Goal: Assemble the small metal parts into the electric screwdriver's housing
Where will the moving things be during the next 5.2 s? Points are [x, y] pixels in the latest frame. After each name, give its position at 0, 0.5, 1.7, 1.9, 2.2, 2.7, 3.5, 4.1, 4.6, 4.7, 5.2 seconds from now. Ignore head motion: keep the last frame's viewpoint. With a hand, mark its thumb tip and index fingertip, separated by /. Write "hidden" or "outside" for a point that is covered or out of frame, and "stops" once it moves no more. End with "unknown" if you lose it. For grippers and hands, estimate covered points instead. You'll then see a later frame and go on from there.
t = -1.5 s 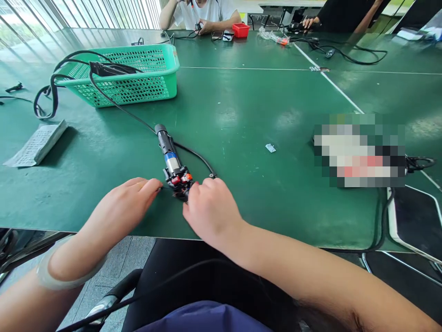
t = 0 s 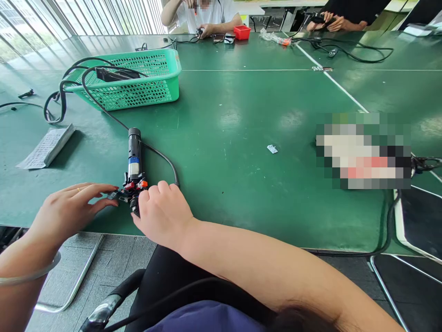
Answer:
black electric screwdriver with open housing: [135, 166] [135, 165] [161, 156] [177, 155] [200, 155] [201, 154] stops
small blue-grey switch housing: [112, 196] [112, 195] [168, 189] [200, 190] [223, 189] [166, 196] [222, 198] [221, 210] [213, 167] [216, 170] [219, 174]
small rectangular metal frame: hidden hidden hidden [156, 198] [156, 198] [155, 199] hidden hidden [214, 193] stops
left hand: [114, 194]/[114, 189] [113, 194]/[113, 189] [173, 192]/[171, 187] [203, 193]/[204, 189] [226, 194]/[227, 190] [172, 198]/[170, 197] [225, 204]/[225, 201] [226, 218]/[225, 215] [220, 172]/[217, 167] [223, 176]/[220, 171] [225, 180]/[222, 172]
right hand: [132, 211]/[147, 203] [136, 208]/[147, 203] [204, 175]/[205, 180] [227, 164]/[229, 168] [251, 162]/[253, 168] [252, 162]/[251, 166] [252, 163]/[250, 166] [252, 163]/[250, 166] [252, 151]/[255, 161] [247, 157]/[250, 170] [228, 170]/[228, 178]

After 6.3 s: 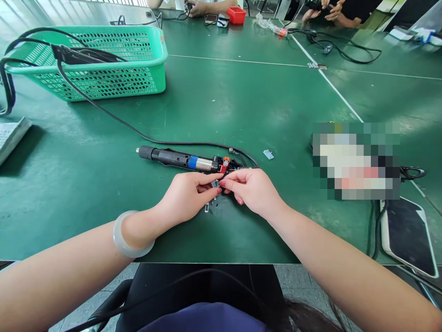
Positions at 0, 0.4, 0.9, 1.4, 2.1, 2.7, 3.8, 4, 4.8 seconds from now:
right hand: [216, 183]/[223, 190] [220, 184]/[219, 186] [219, 184]/[218, 187] [221, 183]/[222, 187] [217, 202]/[212, 200] [225, 190]/[222, 195] [223, 184]/[223, 190] [224, 181]/[224, 186] [216, 195]/[217, 200]

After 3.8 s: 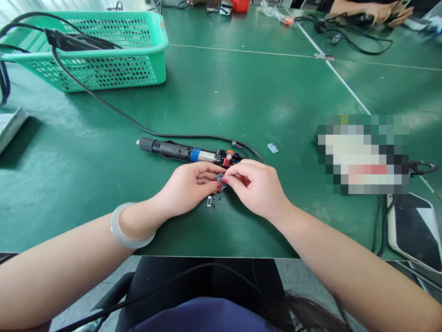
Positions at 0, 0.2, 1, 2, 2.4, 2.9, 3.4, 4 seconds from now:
left hand: [225, 186]/[226, 174] [224, 185]/[226, 174] [217, 178]/[221, 166] [218, 178]/[225, 172] [216, 178]/[222, 170] [216, 180]/[219, 171] stops
right hand: [226, 177]/[225, 183] [227, 173]/[227, 179] [218, 188]/[220, 193] [226, 179]/[221, 182] [230, 175]/[222, 178] [217, 194]/[221, 192] [214, 198]/[210, 196] [217, 194]/[217, 198]

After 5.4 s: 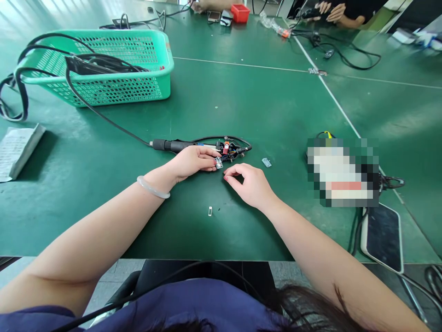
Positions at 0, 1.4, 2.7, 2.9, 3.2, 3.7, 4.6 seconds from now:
small blue-grey switch housing: [219, 163] [224, 166] [228, 166] stops
left hand: [218, 163]/[220, 156] [224, 165]/[219, 163] [230, 169]/[228, 166] [230, 169]/[227, 167] [229, 168]/[227, 168] [227, 169]/[225, 168] [223, 170]/[224, 166]
right hand: [227, 176]/[226, 179] [227, 170]/[226, 164] [232, 168]/[226, 162] [232, 168]/[226, 162] [233, 168]/[226, 161] [233, 169]/[226, 162] [212, 206]/[210, 209]

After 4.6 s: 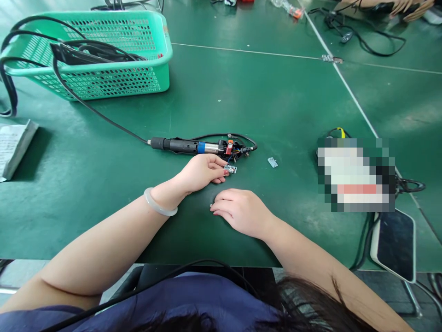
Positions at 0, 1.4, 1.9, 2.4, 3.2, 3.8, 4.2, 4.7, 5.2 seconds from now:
small rectangular metal frame: [212, 211] [218, 200] [218, 200] [218, 200] [218, 200] [219, 196] [219, 197] stops

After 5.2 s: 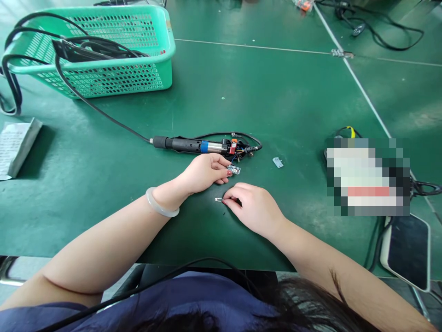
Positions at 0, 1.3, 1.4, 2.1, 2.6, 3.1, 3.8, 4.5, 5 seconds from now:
small rectangular metal frame: [219, 199] [231, 181] [232, 181] [233, 190] [234, 192] [233, 191] [233, 192] [232, 192] [234, 188]
right hand: [226, 198]/[225, 202] [240, 184]/[233, 180] [239, 184]/[233, 180] [241, 190]/[241, 194] [240, 189]/[238, 192] [240, 190]/[239, 194] [240, 189]/[239, 193] [237, 190]/[237, 192] [240, 186]/[240, 189]

